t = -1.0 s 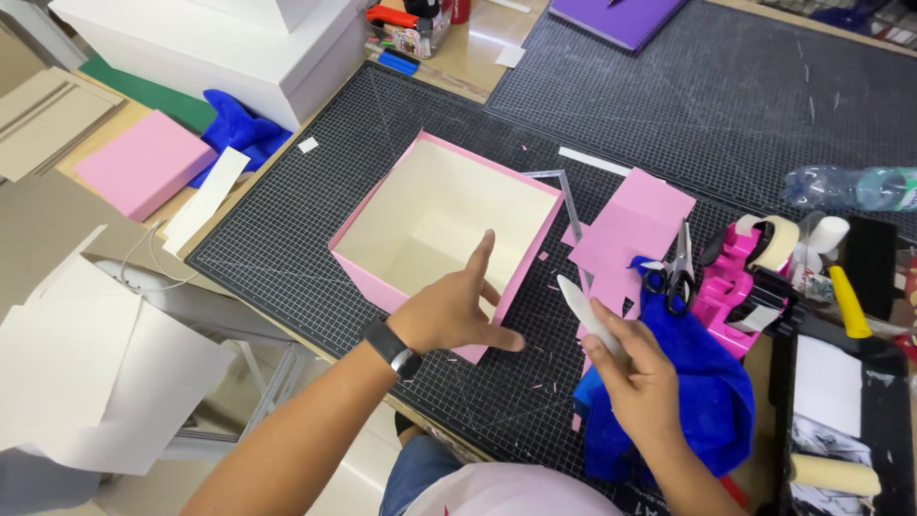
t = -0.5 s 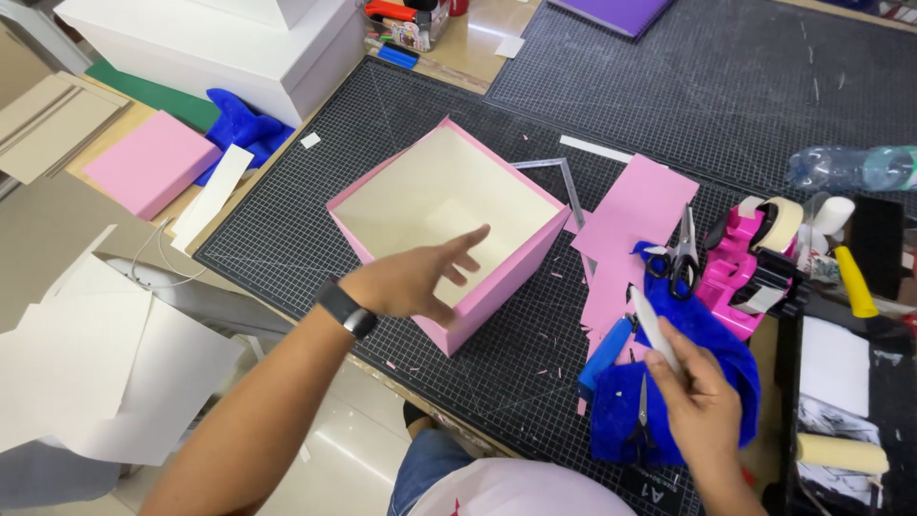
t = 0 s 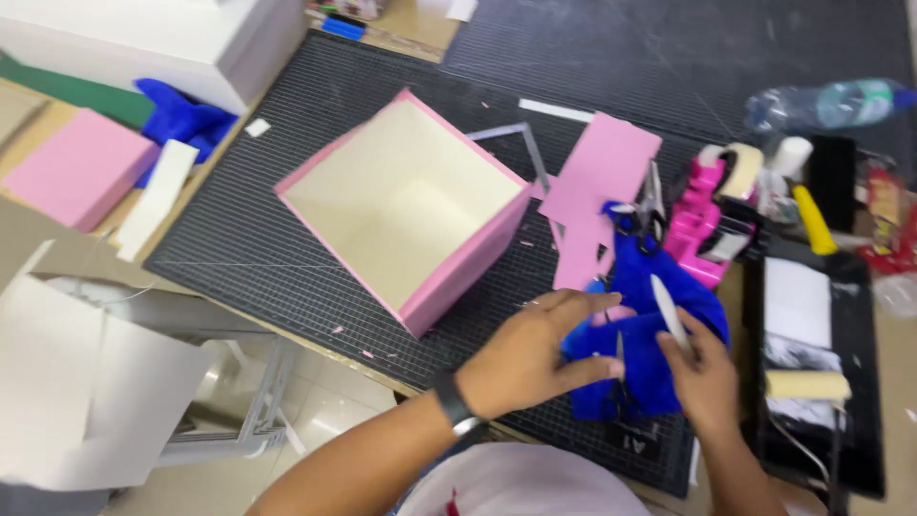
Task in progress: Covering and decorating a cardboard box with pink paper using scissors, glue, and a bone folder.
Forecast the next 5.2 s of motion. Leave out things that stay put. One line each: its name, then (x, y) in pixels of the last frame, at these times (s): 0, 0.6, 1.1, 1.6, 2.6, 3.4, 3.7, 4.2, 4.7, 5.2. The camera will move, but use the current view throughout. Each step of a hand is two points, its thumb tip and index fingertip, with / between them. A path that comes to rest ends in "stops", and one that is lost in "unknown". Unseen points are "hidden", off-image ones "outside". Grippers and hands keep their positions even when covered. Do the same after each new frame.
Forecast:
open box covered in pink paper: (404, 209) (404, 209) (404, 209) (404, 209) (404, 209) (404, 209) (404, 207) (421, 192) stops
white bone folder: (671, 315) (655, 321) (650, 325) (651, 321) (658, 292) (474, 274) (599, 211) (669, 337) (660, 369) (660, 369)
left hand: (618, 377)/(618, 299) (598, 367)/(624, 331) (418, 336)/(344, 217) (454, 319)/(415, 247) (493, 279)/(471, 183) (443, 181)/(462, 196) (481, 254)/(490, 184) (421, 274)/(454, 215) (430, 272)/(423, 265) (431, 276)/(427, 264)
right hand: (666, 338)/(677, 314) (644, 341)/(661, 315) (645, 345)/(655, 316) (647, 344)/(657, 317) (647, 317)/(660, 282) (508, 310)/(488, 265) (608, 239)/(615, 205) (657, 349)/(677, 326) (494, 219)/(505, 201) (459, 281)/(447, 273)

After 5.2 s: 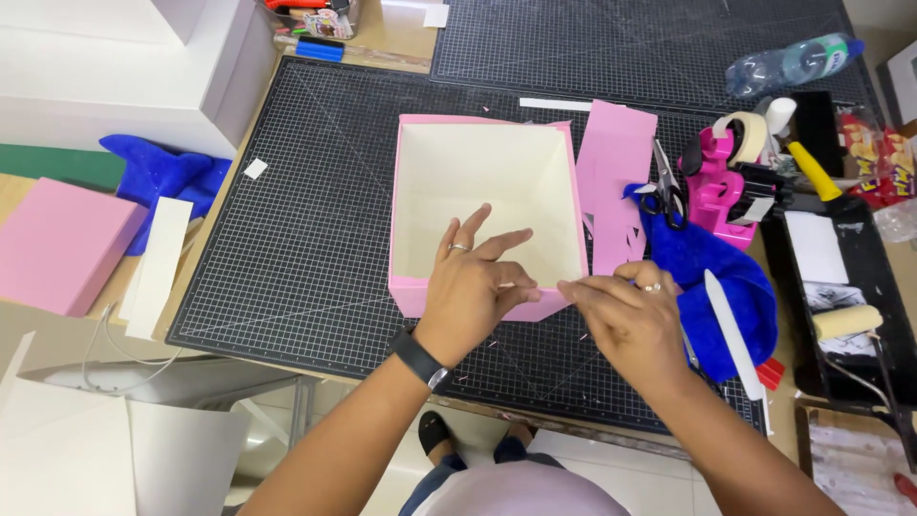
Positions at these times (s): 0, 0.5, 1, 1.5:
left hand: (541, 296)/(531, 284) (498, 297)/(488, 281) (428, 293)/(419, 283) (408, 304)/(399, 269)
right hand: (574, 296)/(562, 290) (528, 302)/(522, 293) (451, 289)/(450, 289) (528, 304)/(525, 267)

